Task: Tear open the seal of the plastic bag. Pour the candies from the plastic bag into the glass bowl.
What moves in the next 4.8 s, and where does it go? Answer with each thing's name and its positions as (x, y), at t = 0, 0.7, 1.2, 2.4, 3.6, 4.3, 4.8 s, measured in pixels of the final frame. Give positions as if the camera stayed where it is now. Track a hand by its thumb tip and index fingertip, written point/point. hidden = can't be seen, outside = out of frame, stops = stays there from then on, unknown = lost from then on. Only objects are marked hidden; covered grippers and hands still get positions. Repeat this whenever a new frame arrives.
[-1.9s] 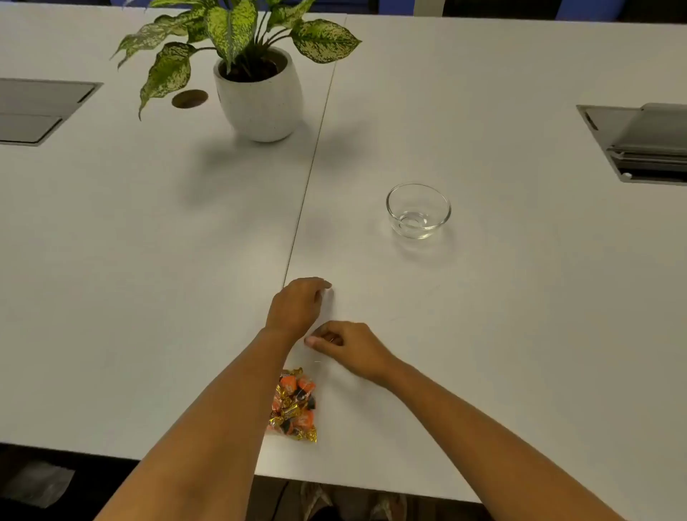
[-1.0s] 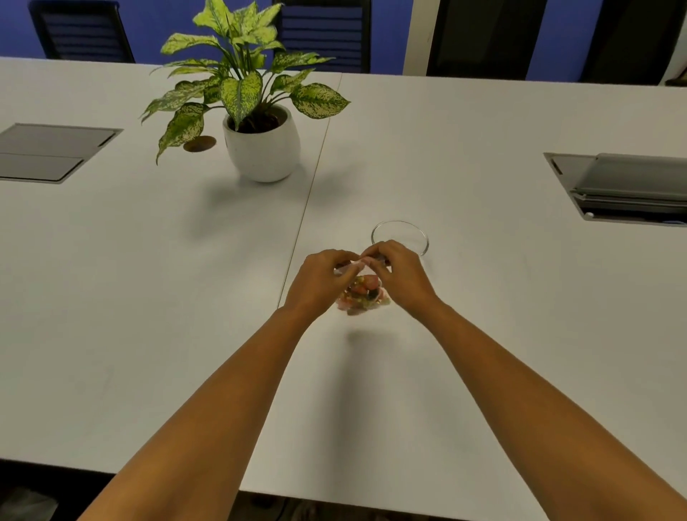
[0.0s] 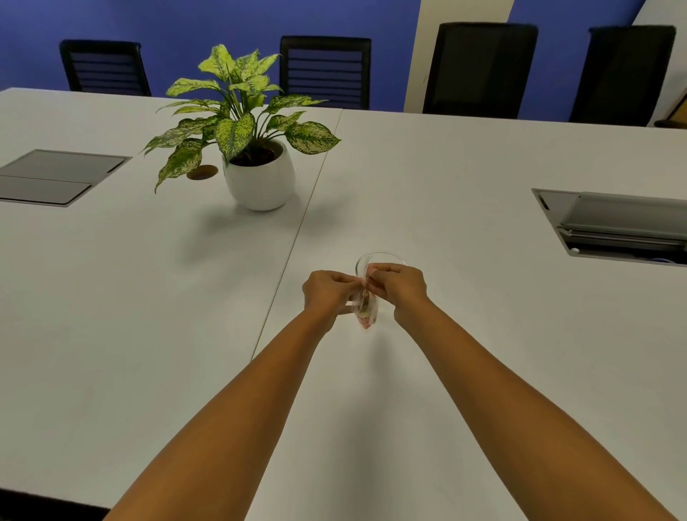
clear plastic bag: (367, 302) (348, 263) (347, 264) (363, 245) (381, 218) (396, 238) (390, 243)
bunch of orange and gold wrapped candies: (366, 309) (350, 276) (350, 278) (362, 255) (387, 232) (403, 248) (393, 262)
left hand: (365, 285)/(359, 284) (348, 241)/(347, 240) (346, 235)/(348, 236) (348, 225)/(354, 219) (359, 196)/(365, 191) (370, 234)/(365, 234) (367, 250)/(361, 254)
right hand: (370, 277)/(368, 270) (355, 234)/(356, 239) (361, 230)/(361, 235) (394, 237)/(386, 234) (399, 223)/(389, 225) (422, 227)/(419, 227) (416, 230)/(413, 228)

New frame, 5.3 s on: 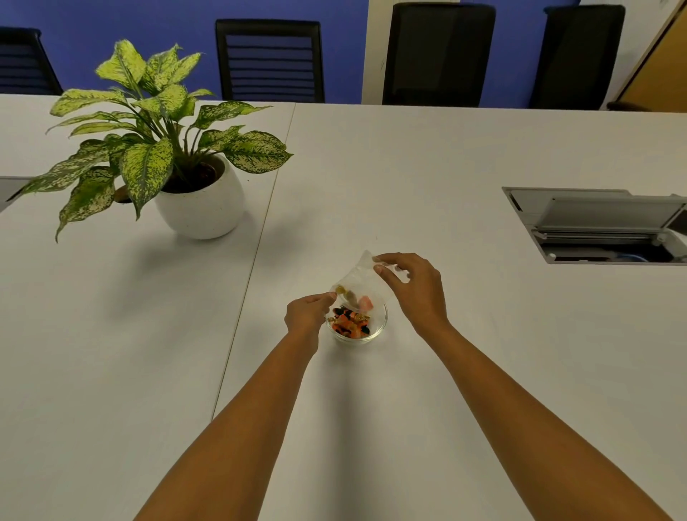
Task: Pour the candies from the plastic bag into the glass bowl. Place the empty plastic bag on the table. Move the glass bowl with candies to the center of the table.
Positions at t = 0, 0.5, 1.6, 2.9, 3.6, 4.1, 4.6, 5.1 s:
clear plastic bag: (359, 284) (363, 286) (291, 435) (266, 509) (266, 509) (266, 509) hidden hidden
small glass bowl: (357, 319) (357, 319) (357, 319) (357, 319) (355, 315) (350, 302) (288, 242) (269, 249)
bunch of orange and gold wrapped candies: (351, 320) (351, 320) (351, 320) (351, 320) (353, 319) (347, 307) (286, 245) (268, 253)
left hand: (335, 296)/(329, 298) (337, 278)/(337, 279) (232, 460)/(233, 435) (256, 425)/(249, 392) (350, 355)/(327, 298) (348, 333)/(329, 286) (285, 269)/(272, 230) (270, 273)/(254, 240)
right hand: (379, 264)/(377, 257) (398, 264)/(393, 265) (329, 465)/(329, 435) (337, 408)/(346, 381) (366, 350)/(383, 294) (356, 335)/(367, 286) (294, 268)/(307, 229) (277, 271)/(285, 236)

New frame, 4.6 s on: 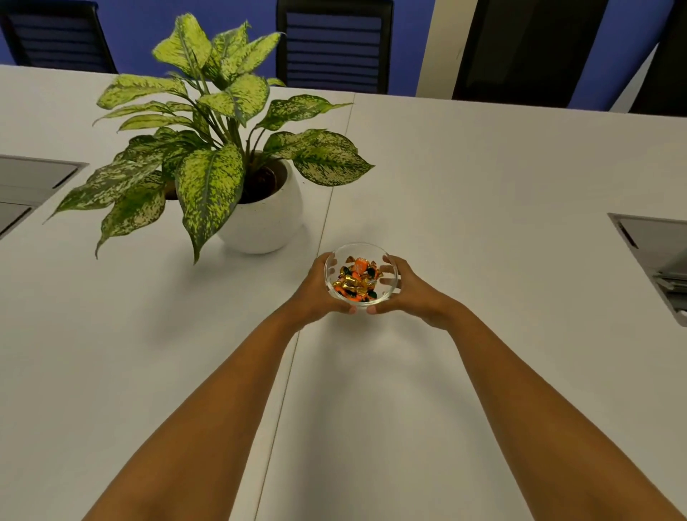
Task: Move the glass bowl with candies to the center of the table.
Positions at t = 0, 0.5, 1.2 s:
small glass bowl: (361, 276) (333, 277) (330, 278)
bunch of orange and gold wrapped candies: (357, 279) (330, 281) (328, 281)
left hand: (356, 312)/(340, 257) (333, 309)/(314, 263) (319, 310)/(299, 267)
right hand: (368, 312)/(381, 259) (342, 308)/(351, 262) (343, 306)/(356, 263)

